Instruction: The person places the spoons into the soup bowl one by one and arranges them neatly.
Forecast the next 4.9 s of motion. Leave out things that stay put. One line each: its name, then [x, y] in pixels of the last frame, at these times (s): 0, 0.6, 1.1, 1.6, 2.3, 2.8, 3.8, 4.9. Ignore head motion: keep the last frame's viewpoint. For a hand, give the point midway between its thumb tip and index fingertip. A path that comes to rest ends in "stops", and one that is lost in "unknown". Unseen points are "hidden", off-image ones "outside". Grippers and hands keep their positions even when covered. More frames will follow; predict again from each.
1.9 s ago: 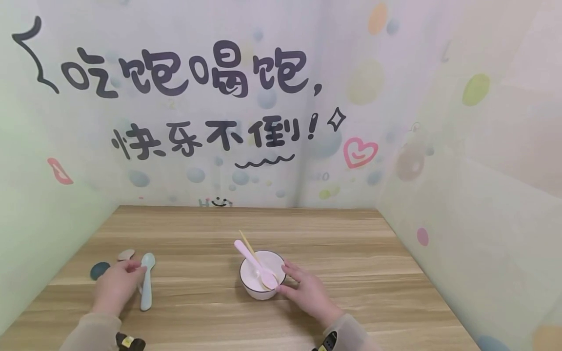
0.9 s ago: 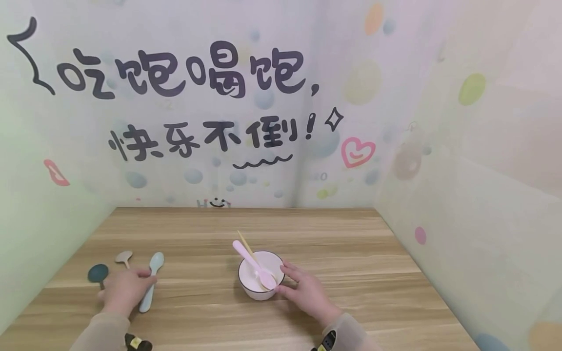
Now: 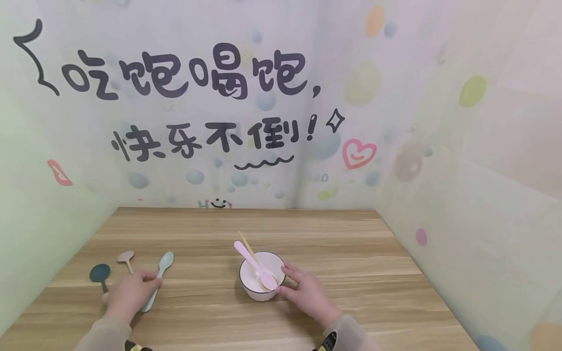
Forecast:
light blue plastic spoon: [158, 281] [162, 279] [167, 277] [166, 277] [169, 276] [177, 273] [186, 269] [198, 264]
left hand: [160, 277] [163, 284] [163, 283] [161, 284] [163, 284] [170, 281] [178, 277] [188, 271]

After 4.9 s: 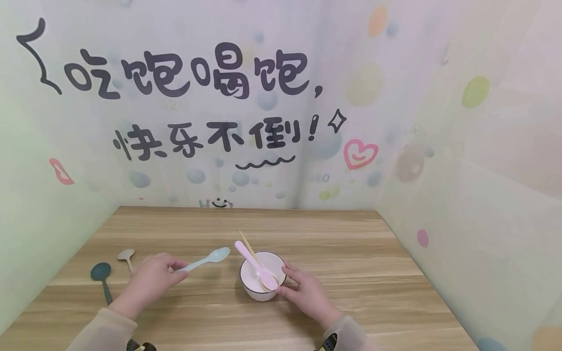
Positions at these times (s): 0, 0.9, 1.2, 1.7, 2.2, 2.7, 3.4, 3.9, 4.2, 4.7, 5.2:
light blue plastic spoon: [198, 263] [216, 264] [221, 264] [227, 263] [233, 262] [240, 264] [246, 265] [250, 267] [252, 269] stops
left hand: [189, 271] [207, 270] [211, 270] [217, 268] [222, 264] [228, 265] [236, 263] [241, 264] stops

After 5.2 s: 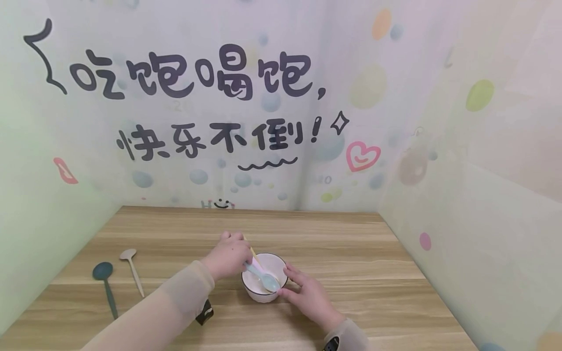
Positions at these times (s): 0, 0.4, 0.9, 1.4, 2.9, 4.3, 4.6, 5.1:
left hand: [246, 268] [247, 265] [246, 263] [246, 260] [201, 252] [164, 266] [153, 264] [140, 264]

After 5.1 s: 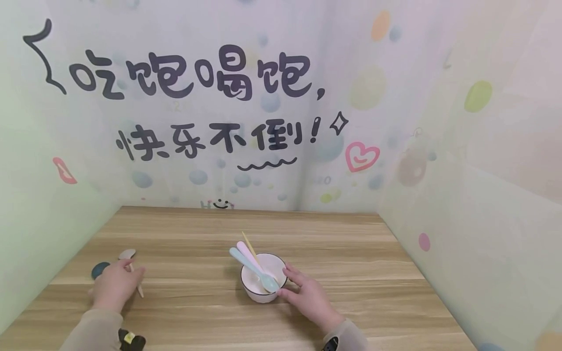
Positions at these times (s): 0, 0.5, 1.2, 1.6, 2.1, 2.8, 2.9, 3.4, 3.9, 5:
beige long-handled spoon: [134, 271] [136, 271] [160, 263] [177, 267] [181, 266] stops
left hand: [140, 264] [142, 277] [153, 272] [163, 272] [168, 274] stops

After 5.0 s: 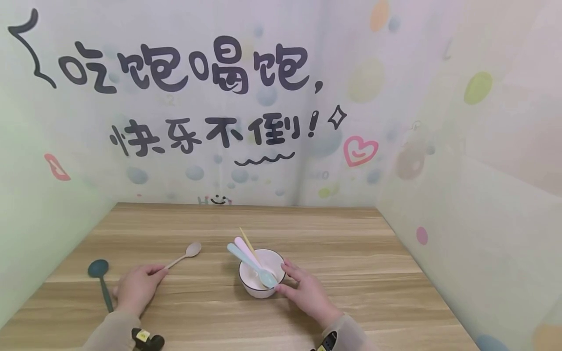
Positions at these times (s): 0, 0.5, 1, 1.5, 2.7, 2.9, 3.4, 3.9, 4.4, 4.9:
beige long-handled spoon: [177, 260] [175, 260] [176, 254] [183, 248] [207, 251] [211, 253] [218, 255] [223, 256] [227, 258] [232, 261]
left hand: [166, 269] [166, 268] [166, 261] [172, 254] [195, 256] [198, 257] [205, 260] [210, 261] [214, 262] [219, 264]

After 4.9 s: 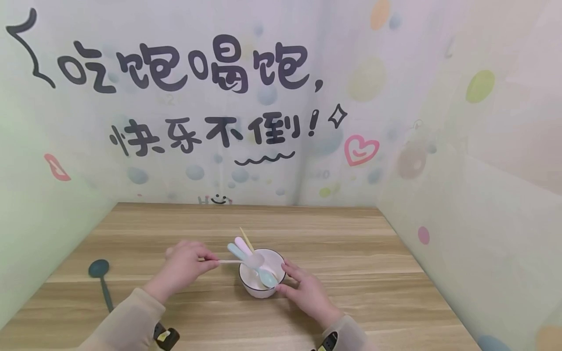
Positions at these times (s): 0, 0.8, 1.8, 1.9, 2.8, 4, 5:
beige long-handled spoon: [232, 261] [237, 265] [245, 265] stops
left hand: [219, 264] [225, 265] [237, 263] [237, 264] [239, 265] [235, 259] [197, 259]

